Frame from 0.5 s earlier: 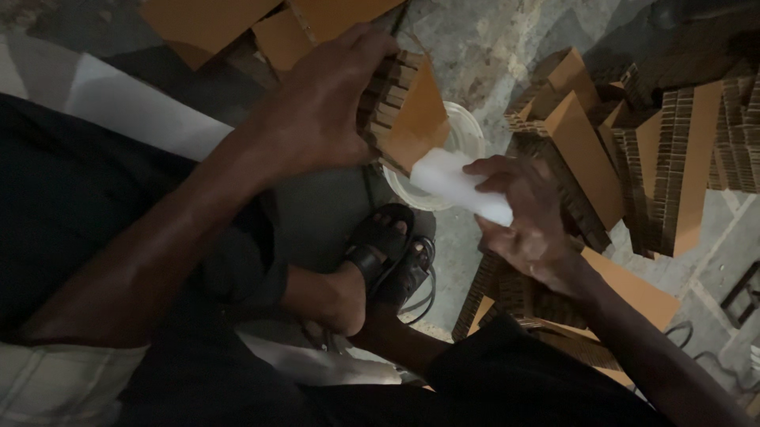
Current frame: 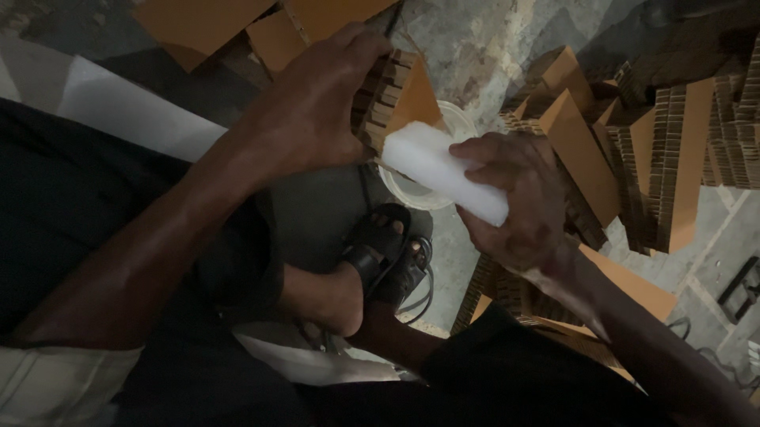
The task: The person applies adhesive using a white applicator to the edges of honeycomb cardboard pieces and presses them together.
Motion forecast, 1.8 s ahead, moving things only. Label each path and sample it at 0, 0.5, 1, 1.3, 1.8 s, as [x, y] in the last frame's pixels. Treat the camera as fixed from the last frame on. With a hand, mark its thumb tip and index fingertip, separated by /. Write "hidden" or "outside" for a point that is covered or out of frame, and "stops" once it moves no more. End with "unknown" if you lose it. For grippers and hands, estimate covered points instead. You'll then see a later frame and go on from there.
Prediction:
brown honeycomb cardboard piece: [399, 104] [402, 118] [408, 123] [411, 115] [426, 108]
white foam applicator block: [444, 172] [471, 106] [489, 88] [500, 133] [533, 114]
left hand: [384, 160]/[385, 50] [385, 153]/[388, 58] [389, 149]/[406, 49] [385, 141]/[403, 43] [389, 128]/[407, 45]
right hand: [447, 189]/[477, 172] [464, 129]/[504, 99] [489, 97]/[532, 55] [498, 134]/[531, 109] [529, 132]/[564, 105]

